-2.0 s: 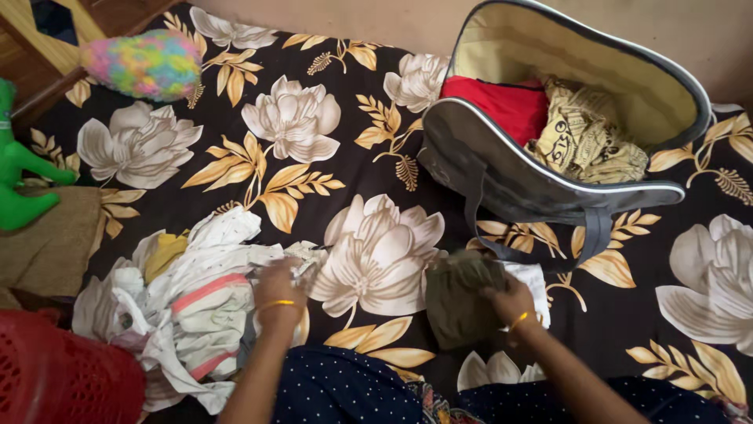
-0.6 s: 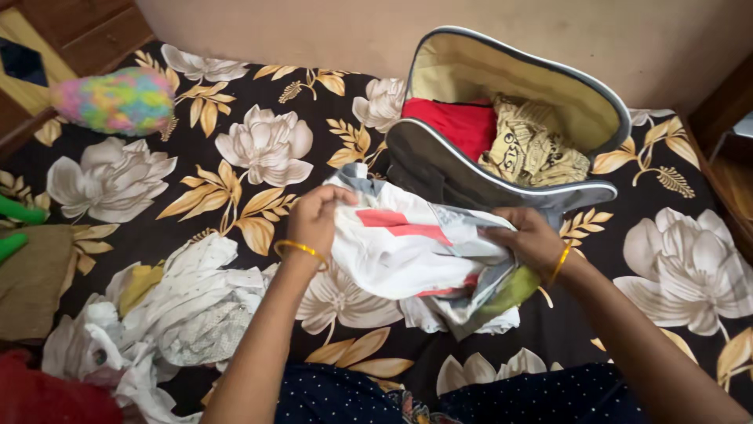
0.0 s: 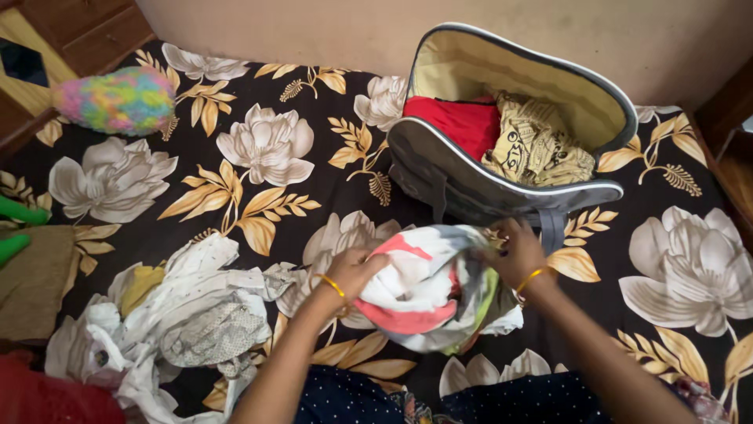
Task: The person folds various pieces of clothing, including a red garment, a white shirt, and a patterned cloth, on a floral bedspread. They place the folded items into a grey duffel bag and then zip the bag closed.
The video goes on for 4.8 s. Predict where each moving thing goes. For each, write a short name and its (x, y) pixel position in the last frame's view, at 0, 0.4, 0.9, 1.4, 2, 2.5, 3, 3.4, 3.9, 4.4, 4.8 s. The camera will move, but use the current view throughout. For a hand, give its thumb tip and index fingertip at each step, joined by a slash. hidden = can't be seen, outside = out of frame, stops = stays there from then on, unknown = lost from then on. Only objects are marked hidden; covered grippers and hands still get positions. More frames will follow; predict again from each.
grey duffel bag: (512, 135) (512, 135) (512, 135) (512, 135) (512, 135) (497, 137) (472, 166) (474, 210) (479, 206) (487, 191) (487, 191)
white garment with coral, blue and lime patches: (426, 289) (410, 303) (376, 290) (225, 275) (264, 227) (264, 227) (264, 227) (264, 227) (264, 227) (264, 227) (234, 263)
folded olive and white clothes bundle: (506, 312) (506, 312) (506, 312) (506, 312) (471, 253) (638, 247) (651, 115) (530, 184) (533, 207) (527, 194) (527, 209)
left hand: (382, 262)/(375, 266) (362, 295)/(348, 290) (363, 289)/(360, 282) (217, 291)/(208, 287) (427, 228)/(442, 202) (473, 218)/(471, 222) (467, 268)/(463, 272) (453, 315)/(444, 317) (453, 301)/(458, 300) (413, 246)/(410, 209) (305, 298)/(298, 258)
right hand: (475, 256)/(492, 236) (441, 293)/(449, 296) (416, 265)/(401, 260) (458, 344)/(452, 288) (478, 299)/(480, 287) (627, 266)/(612, 258) (668, 132)/(651, 116) (561, 218)/(536, 203) (569, 237)/(519, 226) (519, 264)/(495, 193) (517, 267)/(502, 187)

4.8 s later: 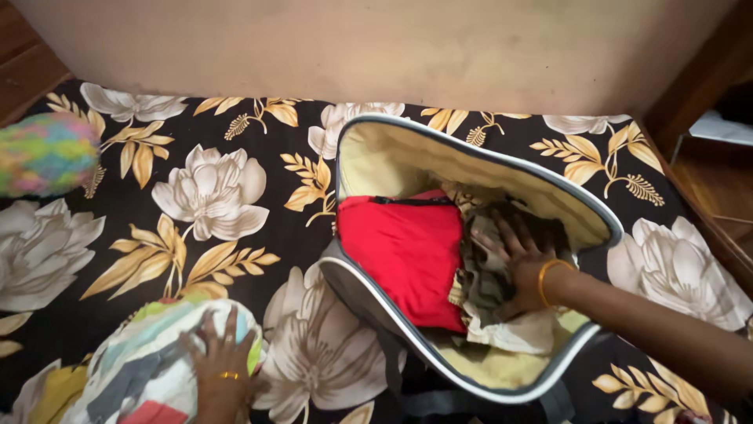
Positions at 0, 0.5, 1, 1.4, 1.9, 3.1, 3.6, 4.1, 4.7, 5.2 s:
grey duffel bag: (461, 261) (461, 261) (461, 261) (466, 247) (469, 260) (464, 251) (467, 258) (465, 243) (470, 244) (467, 234)
white garment with coral, blue and lime patches: (165, 363) (137, 350) (125, 420) stops
folded olive and white clothes bundle: (508, 283) (517, 270) (547, 288) (588, 250) stops
left hand: (263, 378)/(251, 328) (243, 352)/(223, 331) (393, 367)/(365, 312) (479, 346)/(487, 331) (466, 367)/(473, 357) (457, 340)/(470, 321) (404, 321)/(404, 269) (378, 275)/(368, 258) (375, 256)/(345, 244) (370, 244)/(342, 231)
right hand: (499, 322)/(473, 230) (493, 320)/(476, 232) (497, 312)/(475, 224) (510, 188)/(511, 158) (543, 153)/(537, 143) (488, 313)/(459, 225) (496, 330)/(475, 240) (603, 309)/(590, 272) (580, 302)/(576, 294) (580, 288)/(603, 279)

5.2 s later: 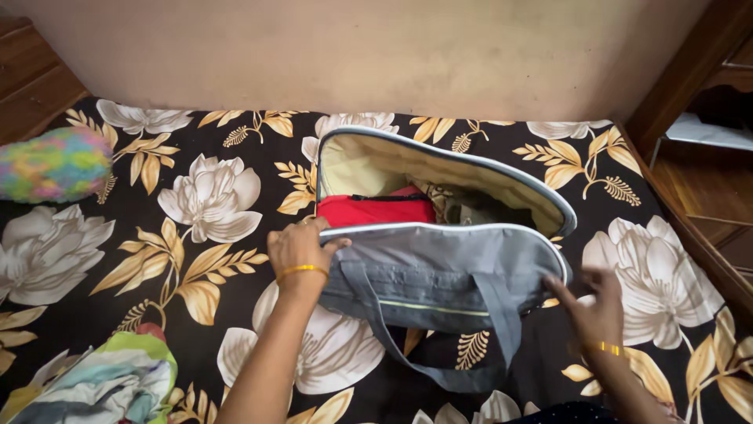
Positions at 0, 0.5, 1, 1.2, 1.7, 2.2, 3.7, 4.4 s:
grey duffel bag: (441, 233) (439, 239) (441, 243) (438, 243) (435, 244) (429, 241) (421, 249) (444, 275)
left hand: (350, 244)/(324, 233) (348, 252)/(321, 239) (348, 260)/(321, 254) (346, 262)/(320, 256) (337, 270)/(320, 265) (335, 272)/(336, 261) (299, 280)/(290, 253) (352, 309)/(332, 312)
right hand: (552, 283)/(576, 274) (538, 281)/(529, 267) (545, 271)/(543, 265) (547, 269)/(542, 268) (569, 267)/(573, 273) (564, 252)/(562, 262) (519, 302)/(529, 263) (560, 287)/(563, 268)

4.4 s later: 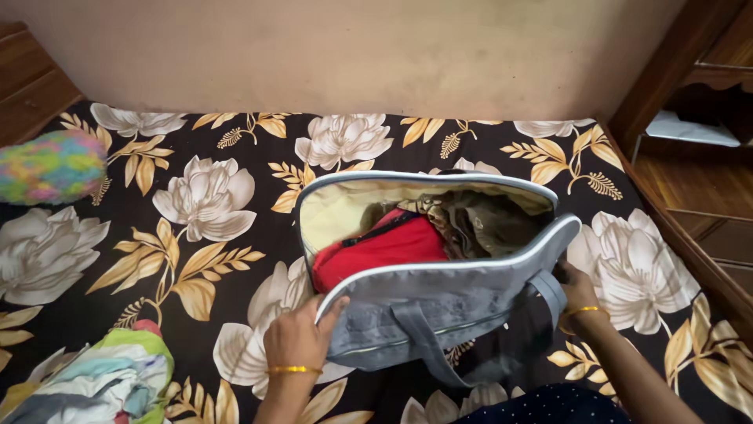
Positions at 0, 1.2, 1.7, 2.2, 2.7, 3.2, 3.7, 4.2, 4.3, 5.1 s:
grey duffel bag: (433, 269) (428, 272) (431, 274) (429, 275) (431, 275) (439, 282) (450, 285) (446, 281) (437, 278) (429, 279)
left hand: (345, 302)/(325, 306) (346, 297)/(334, 308) (345, 298)/(333, 306) (344, 302)/(330, 308) (324, 270)/(309, 265) (384, 249)/(377, 244) (389, 304)/(384, 277) (364, 376)/(343, 290) (360, 377)/(338, 296) (342, 306)/(325, 284)
right hand: (543, 279)/(545, 261) (361, 383)/(366, 377) (320, 387)/(327, 383) (383, 406)/(384, 345) (458, 289)/(472, 266) (476, 288)/(479, 286) (471, 278)/(466, 276) (467, 275)/(462, 271) (467, 275)/(466, 272) (456, 279)/(458, 277)

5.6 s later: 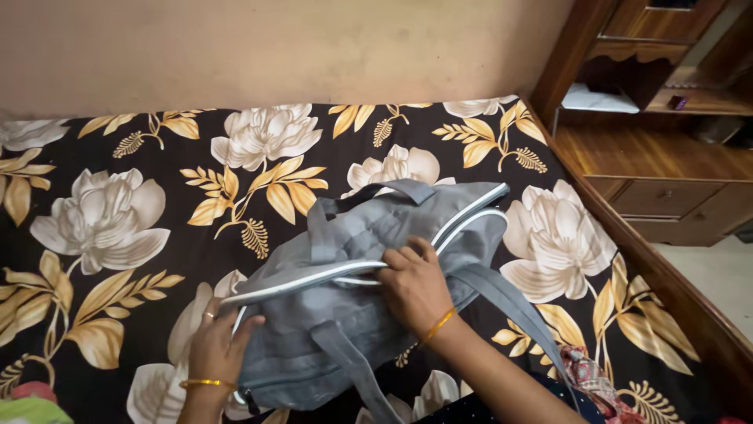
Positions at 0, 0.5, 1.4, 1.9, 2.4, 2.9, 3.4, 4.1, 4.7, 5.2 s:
grey duffel bag: (359, 285) (362, 287) (364, 290) (376, 287) (382, 292) (378, 302) (378, 298) (373, 293) (375, 293) (380, 285)
left hand: (261, 317)/(250, 306) (261, 329)/(249, 312) (248, 350)/(243, 320) (255, 345)/(241, 329) (252, 345)/(247, 347) (226, 358)/(238, 367) (221, 353)/(233, 363) (291, 282)/(280, 244) (290, 363)/(246, 315) (337, 395)/(321, 358)
right hand: (385, 284)/(384, 282) (387, 294)/(387, 289) (509, 240)/(510, 215) (508, 242)/(505, 220) (499, 224)/(485, 227) (506, 215)/(490, 220) (445, 385)/(451, 307) (402, 319)/(394, 307) (400, 296)/(387, 285) (397, 283)/(382, 272)

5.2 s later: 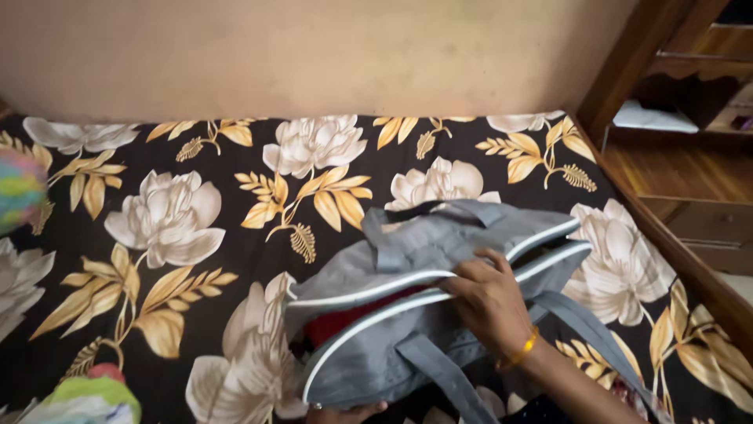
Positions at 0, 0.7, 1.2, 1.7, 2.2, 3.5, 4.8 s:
grey duffel bag: (433, 297) (515, 279) (516, 281) (514, 270) (508, 273) (492, 290) (498, 275)
left hand: (382, 403)/(368, 365) (415, 334)/(347, 295) (463, 367)/(465, 291) (438, 324)/(464, 272) (460, 353)/(461, 276) (357, 266)/(362, 268) (349, 235)/(339, 245)
right hand: (456, 296)/(442, 284) (497, 245)/(493, 231) (507, 293)/(494, 260) (505, 338)/(502, 254) (498, 333)/(499, 255) (632, 293)/(615, 292) (529, 239)/(526, 229)

